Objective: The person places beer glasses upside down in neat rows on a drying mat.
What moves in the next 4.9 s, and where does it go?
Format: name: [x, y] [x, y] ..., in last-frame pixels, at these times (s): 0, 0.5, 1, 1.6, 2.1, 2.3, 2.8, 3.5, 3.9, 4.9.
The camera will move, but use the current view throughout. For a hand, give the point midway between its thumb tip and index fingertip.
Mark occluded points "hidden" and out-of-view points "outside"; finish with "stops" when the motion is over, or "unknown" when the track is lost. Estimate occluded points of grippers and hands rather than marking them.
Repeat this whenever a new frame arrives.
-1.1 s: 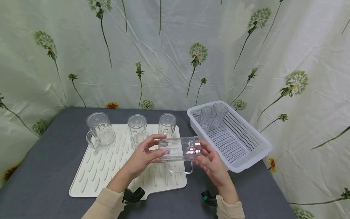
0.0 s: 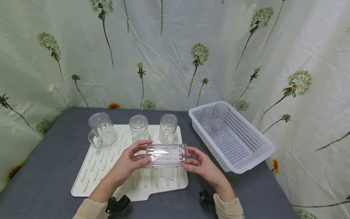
clear glass beer mug: [167, 155] [159, 155] [152, 154] [144, 154] [135, 153] [131, 153] [126, 153] [120, 153] [118, 154] [107, 157]
left hand: [150, 151] [142, 152] [136, 151] [126, 151] [116, 151] [113, 150] [108, 150] [101, 150] [98, 150] [88, 152]
right hand: [181, 157] [181, 157] [187, 153] [200, 144] [208, 136] [210, 134] [214, 128] [216, 123] [216, 120] [216, 114]

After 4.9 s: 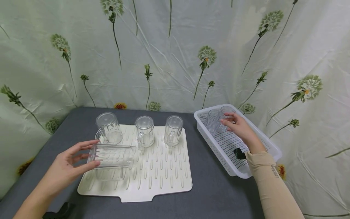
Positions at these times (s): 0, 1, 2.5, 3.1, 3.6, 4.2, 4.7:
clear glass beer mug: [114, 156] [100, 160] [92, 158] stops
left hand: [96, 151] [86, 154] [89, 151] [90, 151] [91, 148] [90, 149] [87, 149]
right hand: [222, 117] [221, 116] [215, 113] [214, 116] [213, 116] [213, 117] [214, 119]

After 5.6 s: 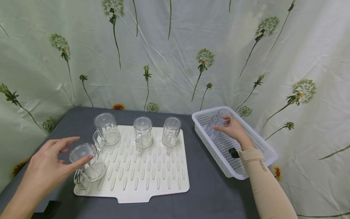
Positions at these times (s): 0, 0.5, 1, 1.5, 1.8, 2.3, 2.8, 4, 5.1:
clear glass beer mug: [215, 127] [216, 128] [219, 129] [222, 130] [222, 130] [222, 128] [223, 128] [222, 128] [214, 133]
left hand: [83, 149] [86, 146] [95, 143] [104, 141] [111, 141] [120, 139] [130, 137] [149, 134] [159, 135]
right hand: [218, 122] [221, 121] [224, 122] [228, 122] [230, 123] [231, 122] [234, 123] [236, 125] [229, 129]

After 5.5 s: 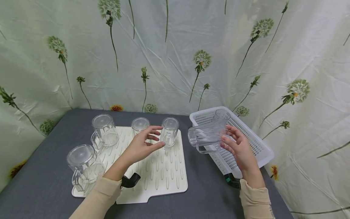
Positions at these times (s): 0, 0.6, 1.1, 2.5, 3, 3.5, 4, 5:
clear glass beer mug: [207, 135] [198, 137] [191, 139] [187, 142] [186, 143] [185, 144] [182, 145] [179, 146]
left hand: [162, 137] [167, 137] [168, 136] [175, 140] [174, 141] [172, 142] [169, 143] [164, 142]
right hand: [223, 132] [214, 135] [208, 137] [203, 140] [201, 142] [200, 143] [197, 145] [192, 148]

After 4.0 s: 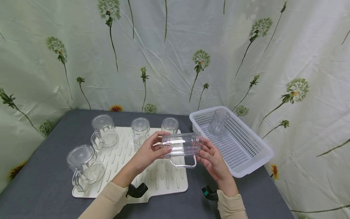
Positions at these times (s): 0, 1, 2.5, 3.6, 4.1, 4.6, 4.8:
clear glass beer mug: [182, 145] [179, 146] [174, 145] [171, 149] [166, 150] [163, 150] [162, 151]
left hand: [169, 142] [164, 142] [159, 143] [155, 145] [152, 146] [149, 146] [149, 146]
right hand: [197, 144] [192, 147] [190, 148] [190, 146] [191, 145] [194, 144] [195, 143]

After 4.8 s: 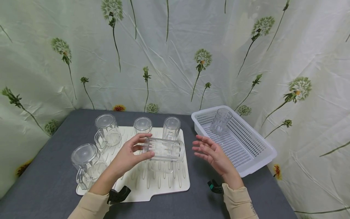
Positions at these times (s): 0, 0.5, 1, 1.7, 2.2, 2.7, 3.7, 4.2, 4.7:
clear glass beer mug: [164, 150] [161, 149] [158, 149] [155, 149] [152, 148] [149, 149] [144, 150] [140, 152] [137, 153]
left hand: [151, 145] [149, 145] [147, 144] [145, 144] [143, 144] [142, 144] [139, 145] [137, 146] [135, 148]
right hand: [196, 142] [200, 139] [204, 136] [207, 132] [210, 129] [212, 127] [220, 120] [222, 117] [225, 115]

